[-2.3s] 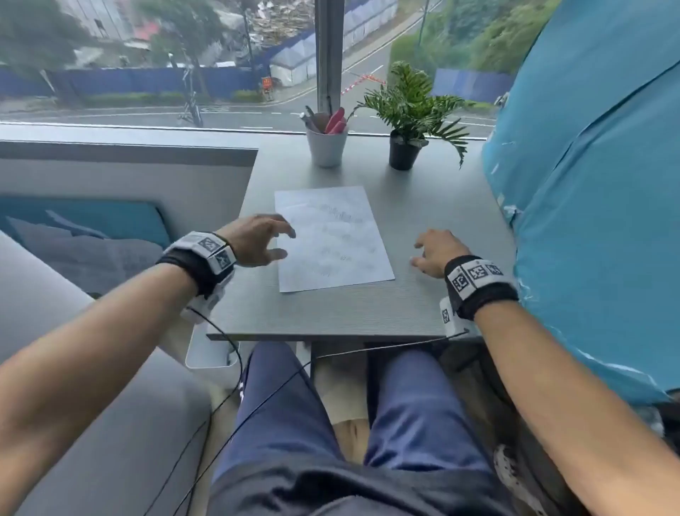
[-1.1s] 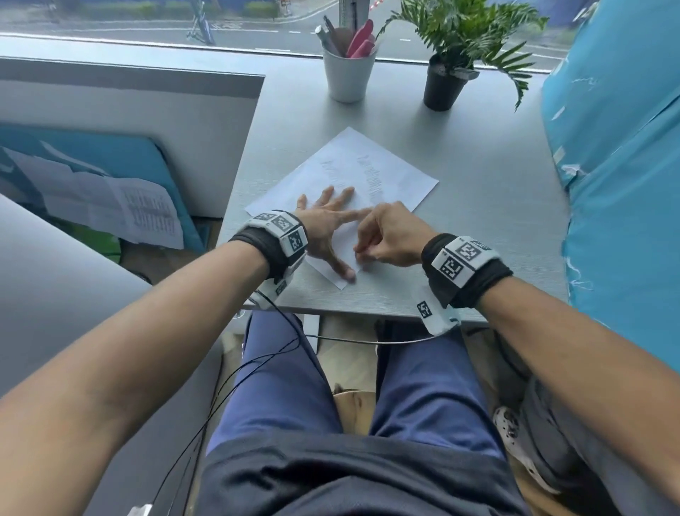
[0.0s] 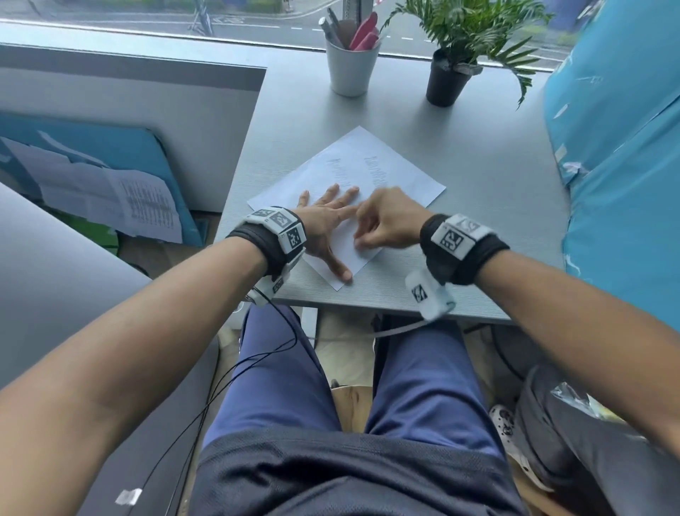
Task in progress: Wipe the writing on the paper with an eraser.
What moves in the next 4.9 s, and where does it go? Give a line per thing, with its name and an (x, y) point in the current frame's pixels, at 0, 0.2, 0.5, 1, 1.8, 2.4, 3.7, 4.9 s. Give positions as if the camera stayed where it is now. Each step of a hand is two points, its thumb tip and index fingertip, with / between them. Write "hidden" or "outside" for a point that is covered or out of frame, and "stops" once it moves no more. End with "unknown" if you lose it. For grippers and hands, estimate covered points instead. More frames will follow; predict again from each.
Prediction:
white paper sheet with pencil writing: (347, 200) (347, 201) (348, 201) (348, 202) (350, 204) (349, 207) (348, 208) (356, 212)
left hand: (350, 284)/(366, 201) (351, 283)/(366, 199) (349, 284)/(364, 200) (349, 286)/(366, 200) (347, 286)/(366, 196) (347, 289)/(357, 191) (350, 267)/(357, 186) (347, 276)/(357, 187)
right hand: (363, 243)/(361, 241) (359, 254)/(357, 254) (361, 254)/(357, 255) (356, 249)/(354, 249) (365, 214)/(364, 213) (361, 220)/(359, 220) (367, 204)/(365, 204) (353, 248)/(355, 246)

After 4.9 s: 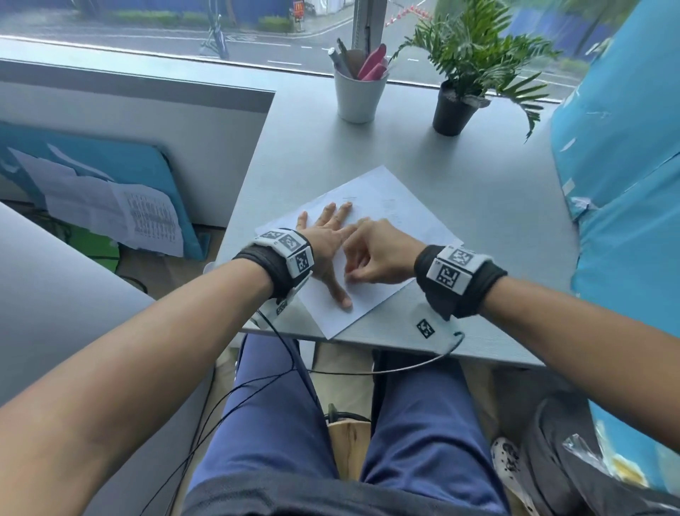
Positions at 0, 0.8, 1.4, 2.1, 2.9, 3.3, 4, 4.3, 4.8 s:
white paper sheet with pencil writing: (359, 243) (358, 245) (358, 237) (356, 240) (352, 241) (341, 238) (335, 249) stops
small white eraser: hidden hidden (386, 249) (370, 219) (389, 239) (398, 249) (395, 244) (391, 252) (392, 250)
left hand: (349, 310)/(361, 216) (346, 313)/(372, 219) (357, 281)/(340, 222) (351, 288)/(363, 211) (352, 288)/(362, 210) (357, 267)/(330, 218) (362, 301)/(380, 224) (360, 311)/(388, 232) (359, 317)/(389, 234)
right hand: (355, 281)/(357, 278) (380, 277)/(379, 276) (392, 251)/(385, 251) (375, 222)/(374, 220) (383, 238)/(385, 235) (403, 247)/(404, 246) (399, 242)/(399, 241) (393, 252)/(395, 251) (378, 287)/(382, 285)

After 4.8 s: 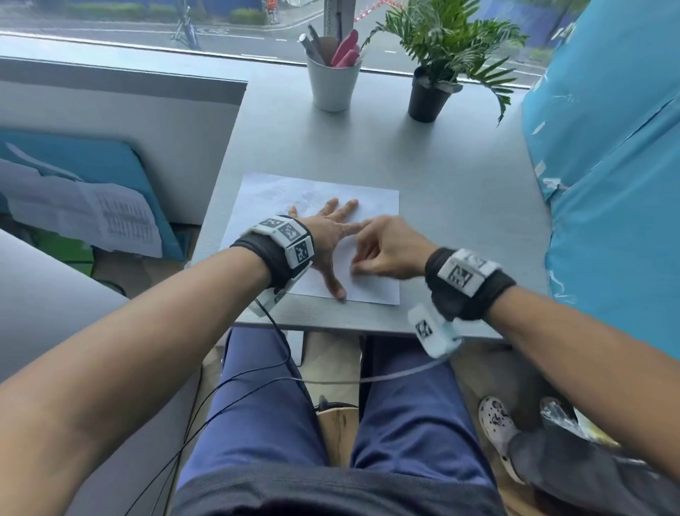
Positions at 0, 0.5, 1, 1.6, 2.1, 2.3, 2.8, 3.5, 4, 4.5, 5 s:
small white eraser: (372, 236) (373, 234) hidden hidden (373, 242) hidden hidden hidden (370, 268) (383, 236) (384, 237)
left hand: (342, 303)/(369, 221) (339, 305)/(374, 221) (338, 305)/(374, 221) (334, 306)/(373, 222) (334, 305)/(374, 221) (334, 304)/(374, 221) (331, 306)/(374, 221) (329, 303)/(375, 221) stops
right hand: (360, 272)/(364, 271) (376, 237)/(380, 234) (375, 254)/(377, 253) (368, 272)/(373, 272) (378, 243)/(382, 242) (379, 245)/(381, 244) (372, 275)/(374, 274) (380, 258)/(384, 257) (374, 269)/(376, 267) (387, 239)/(388, 237) (386, 242)/(389, 239)

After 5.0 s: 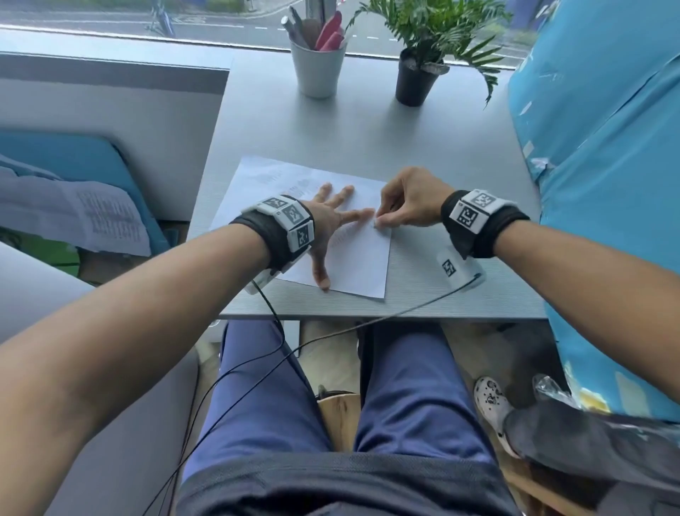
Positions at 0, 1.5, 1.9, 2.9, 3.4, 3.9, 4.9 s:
left hand: (322, 291)/(369, 208) (335, 287)/(359, 205) (334, 287)/(359, 205) (330, 290)/(363, 205) (329, 279)/(351, 202) (338, 284)/(350, 205) (335, 286)/(352, 206)
right hand: (379, 228)/(382, 224) (353, 238)/(357, 238) (357, 238)/(358, 239) (366, 241)/(370, 239) (370, 222)/(369, 216) (350, 248)/(349, 247) (353, 247)/(354, 246)

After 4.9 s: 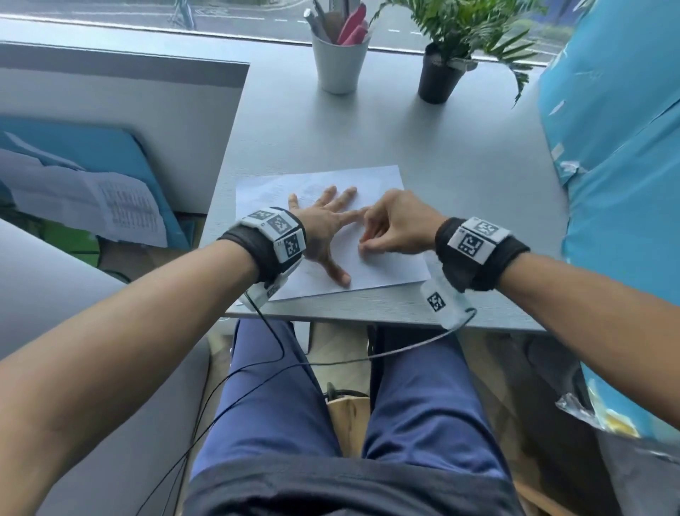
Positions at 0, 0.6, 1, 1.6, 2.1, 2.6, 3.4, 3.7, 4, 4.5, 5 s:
white paper sheet with pencil writing: (328, 229) (330, 230) (331, 232) (328, 233) (327, 234) (331, 234) (329, 235) (330, 230) (343, 207) (367, 215) (380, 214)
small white eraser: hidden hidden hidden hidden hidden (361, 215) (393, 205) (404, 241) (394, 259) (379, 270) (352, 237)
left hand: (349, 289)/(369, 207) (348, 290)/(363, 201) (347, 291)/(361, 199) (342, 294)/(362, 199) (340, 297)/(362, 199) (340, 296)/(358, 196) (332, 296)/(360, 199) (300, 276)/(349, 196) (285, 212)/(316, 164) (329, 269)/(339, 199) (333, 284)/(321, 196)
right hand: (369, 250)/(371, 249) (367, 249)/(370, 250) (365, 263)/(366, 265) (369, 222)/(368, 224) (364, 247)/(362, 250) (366, 214)/(368, 215) (393, 208)/(398, 204) (408, 239)/(412, 237) (397, 258)/(401, 254) (382, 268)/(386, 262) (355, 237)/(358, 234)

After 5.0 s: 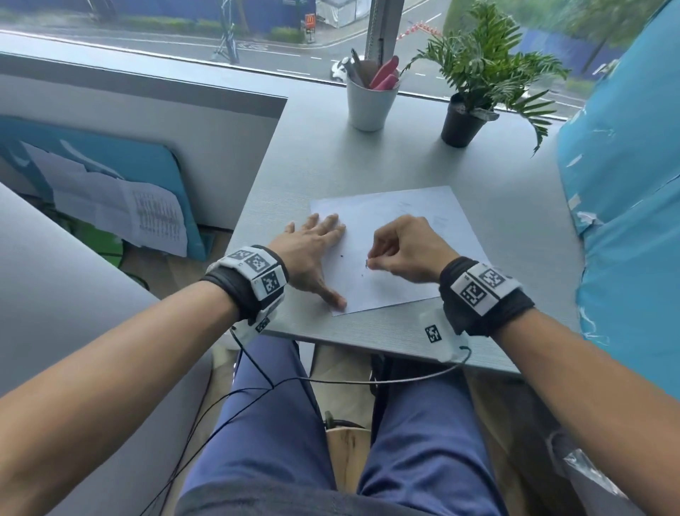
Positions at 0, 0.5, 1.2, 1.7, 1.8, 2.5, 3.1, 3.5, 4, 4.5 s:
white paper sheet with pencil writing: (397, 246) (398, 266) (405, 244) stops
small white eraser: (369, 265) (346, 280) (364, 229) (350, 277) (347, 287) hidden hidden hidden (367, 238) hidden
left hand: (346, 308)/(342, 223) (339, 321)/(350, 226) (346, 308)/(358, 220) (345, 311)/(358, 218) (346, 311)/(358, 218) (346, 311)/(358, 218) (341, 314)/(366, 222) stops
right hand: (371, 265)/(374, 263) (352, 280)/(353, 280) (368, 231)/(369, 234) (361, 251)/(363, 252) (354, 286)/(358, 287) (357, 268)/(360, 268) (366, 259)/(369, 258) (364, 263)/(369, 264) (370, 238)/(372, 239) (368, 251)/(369, 253)

